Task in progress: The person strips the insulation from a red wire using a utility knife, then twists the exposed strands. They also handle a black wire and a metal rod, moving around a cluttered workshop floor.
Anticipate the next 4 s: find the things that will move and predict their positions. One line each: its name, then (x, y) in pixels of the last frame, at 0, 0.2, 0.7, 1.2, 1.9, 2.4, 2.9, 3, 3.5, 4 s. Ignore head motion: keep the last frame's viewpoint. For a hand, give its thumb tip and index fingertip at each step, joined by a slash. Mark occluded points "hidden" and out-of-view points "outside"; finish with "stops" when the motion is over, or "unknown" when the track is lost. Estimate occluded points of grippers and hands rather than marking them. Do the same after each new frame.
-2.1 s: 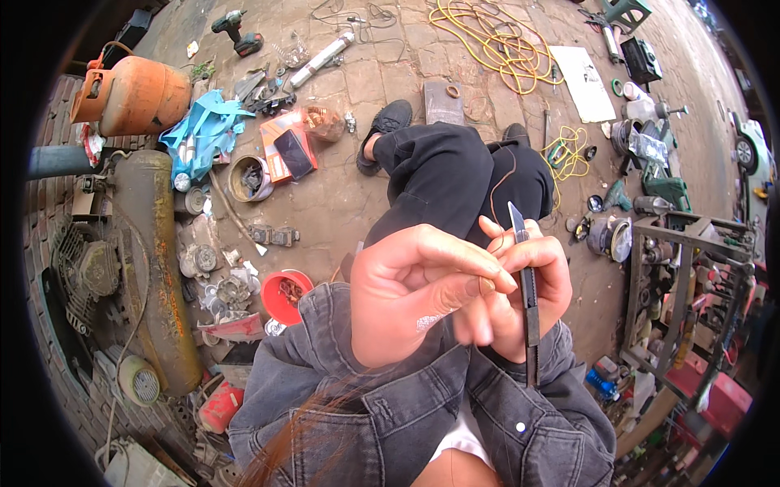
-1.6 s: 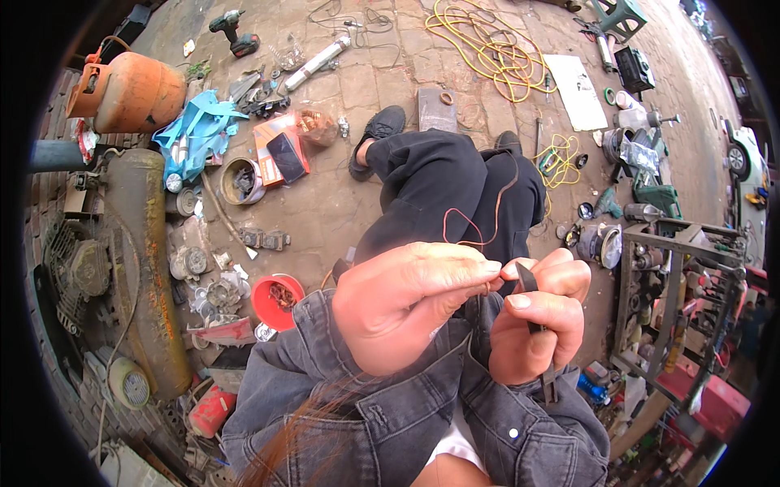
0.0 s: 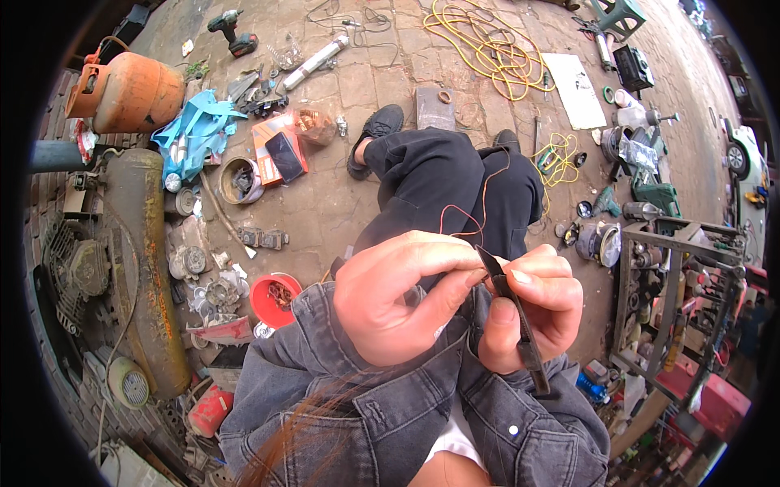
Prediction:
right hand: (481, 305)/(514, 278) (479, 286)/(515, 271) (480, 303)/(508, 275) (477, 286)/(509, 272) (474, 291)/(503, 272) (484, 298)/(512, 273) (481, 299)/(508, 276) (472, 289)/(505, 273) stops

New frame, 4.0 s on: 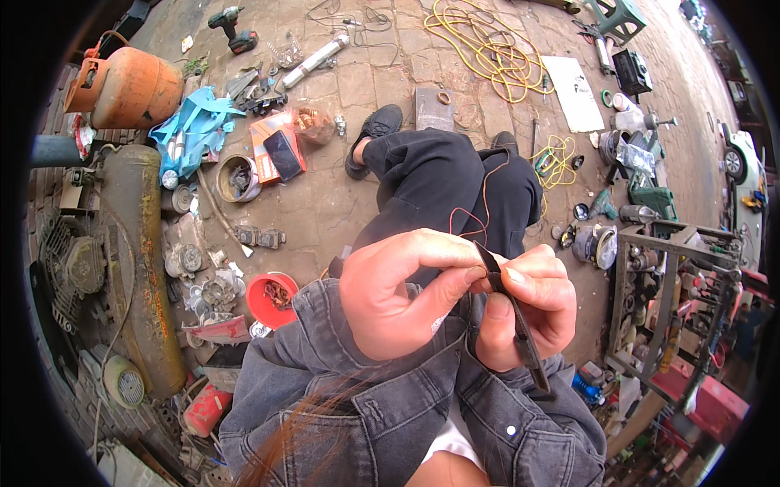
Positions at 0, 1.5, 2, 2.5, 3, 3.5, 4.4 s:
black utility knife: (516, 317) (493, 308) (524, 302) (527, 297) (515, 292) (536, 311) (529, 313)
right hand: (471, 288)/(508, 276) (462, 274)/(488, 271) (500, 292)/(518, 246) (478, 263)/(504, 264) (461, 260)/(493, 262) (508, 328)/(519, 259) (495, 304)/(517, 267)

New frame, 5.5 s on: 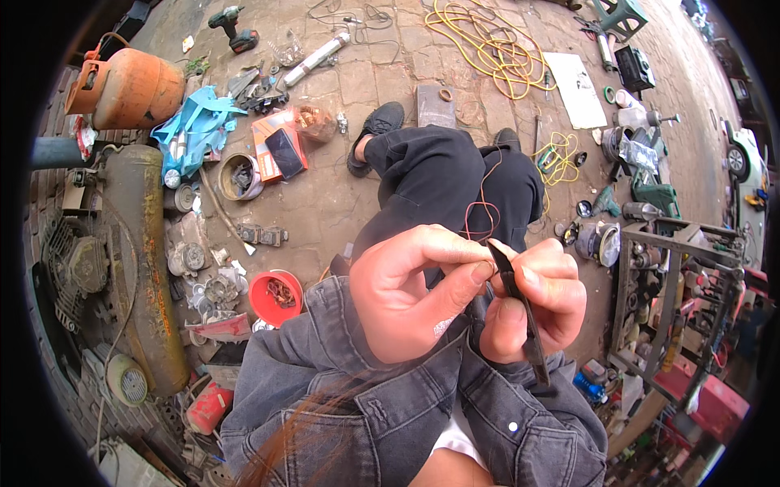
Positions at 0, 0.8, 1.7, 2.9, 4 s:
right hand: (463, 302)/(521, 275) (491, 298)/(512, 265) (466, 283)/(511, 259) (479, 285)/(506, 266) (496, 313)/(518, 272)

